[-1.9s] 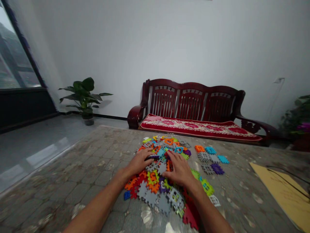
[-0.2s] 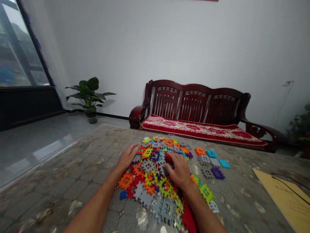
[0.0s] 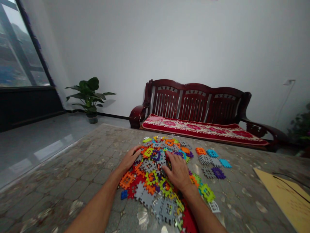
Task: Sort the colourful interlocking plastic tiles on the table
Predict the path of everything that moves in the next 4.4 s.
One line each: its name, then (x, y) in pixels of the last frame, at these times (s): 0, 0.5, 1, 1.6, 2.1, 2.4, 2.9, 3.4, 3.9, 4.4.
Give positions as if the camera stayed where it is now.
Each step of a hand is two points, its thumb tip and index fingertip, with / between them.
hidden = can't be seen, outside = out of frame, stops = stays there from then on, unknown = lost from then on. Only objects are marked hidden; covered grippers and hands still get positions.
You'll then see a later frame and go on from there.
grey lattice tile: hidden hidden (178, 156) (178, 156) (178, 157) (180, 152) (207, 155) (207, 157) (204, 158) (203, 159)
right hand: (165, 166)/(166, 153) (166, 162)/(164, 153) (182, 156)/(180, 151) (184, 157)/(182, 153) (178, 161)/(180, 151) (180, 157)/(182, 148) (207, 158)/(208, 150) (207, 160)/(208, 152) (204, 161)/(207, 151) (202, 161)/(205, 150)

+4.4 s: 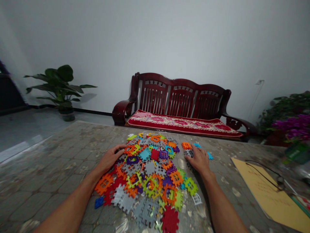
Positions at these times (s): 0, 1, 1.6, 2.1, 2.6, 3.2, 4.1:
grey lattice tile: hidden hidden hidden hidden (166, 156) (171, 158) (192, 149)
right hand: (187, 156)/(191, 145) (189, 156)/(193, 149) (166, 164)/(166, 156) (164, 161)/(162, 158) (173, 153)/(170, 150) (169, 163)/(168, 151) (189, 151)/(195, 143)

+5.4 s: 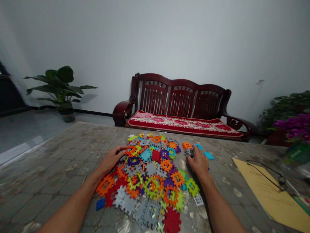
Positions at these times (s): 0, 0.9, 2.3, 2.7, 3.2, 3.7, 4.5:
turquoise ring tile: hidden hidden hidden (176, 151) (175, 152) (171, 155) (171, 155)
right hand: (190, 155)/(193, 145) (182, 155)/(180, 149) (180, 152)/(177, 152) (182, 151)/(179, 148) (179, 151)/(178, 147) (179, 159)/(172, 149) (173, 161)/(170, 149)

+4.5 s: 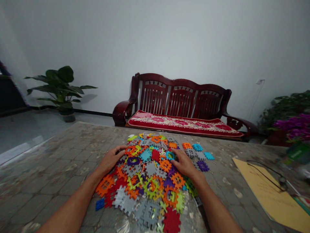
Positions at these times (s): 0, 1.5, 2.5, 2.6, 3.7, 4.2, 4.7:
left hand: (127, 150)/(128, 148) (127, 150)/(128, 148) (125, 151)/(128, 149) (125, 150)/(127, 148) (125, 140)/(128, 138) (134, 139)/(137, 139) (152, 128)/(153, 129)
right hand: (173, 161)/(170, 149) (197, 147)/(205, 144) (169, 165)/(166, 162) (169, 164)/(166, 162) (174, 162)/(171, 157) (171, 162)/(167, 161) (170, 163)/(166, 161)

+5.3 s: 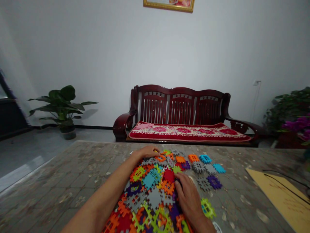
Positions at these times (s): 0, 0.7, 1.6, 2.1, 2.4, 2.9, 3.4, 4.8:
pile of colourful plastic tiles: (153, 193) (156, 192) (156, 194) (154, 204) (148, 204) (147, 197) (149, 201) (148, 197)
left hand: (160, 156)/(160, 154) (183, 157)/(179, 151) (174, 163)/(175, 164) outside/(183, 209) outside outside/(178, 203) (121, 169)/(122, 163) (122, 171)/(123, 165)
right hand: (177, 182)/(174, 177) (181, 178)/(175, 177) (190, 173)/(184, 171) (187, 171)/(182, 166) (180, 185)/(180, 176) (184, 180)/(180, 173) (186, 183)/(182, 176) (185, 187)/(182, 186)

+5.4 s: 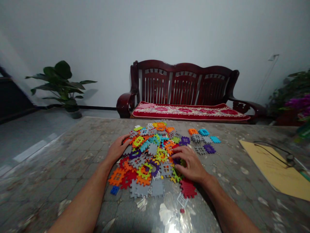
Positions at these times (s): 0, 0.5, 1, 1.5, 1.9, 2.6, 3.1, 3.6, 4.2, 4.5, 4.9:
right hand: (177, 166)/(171, 159) (158, 174)/(153, 166) (158, 172)/(153, 169) (180, 149)/(181, 151) (185, 152)/(182, 144) (182, 149)/(184, 141) (187, 141)/(190, 137) (186, 140)/(189, 138) (190, 144)/(186, 142) stops

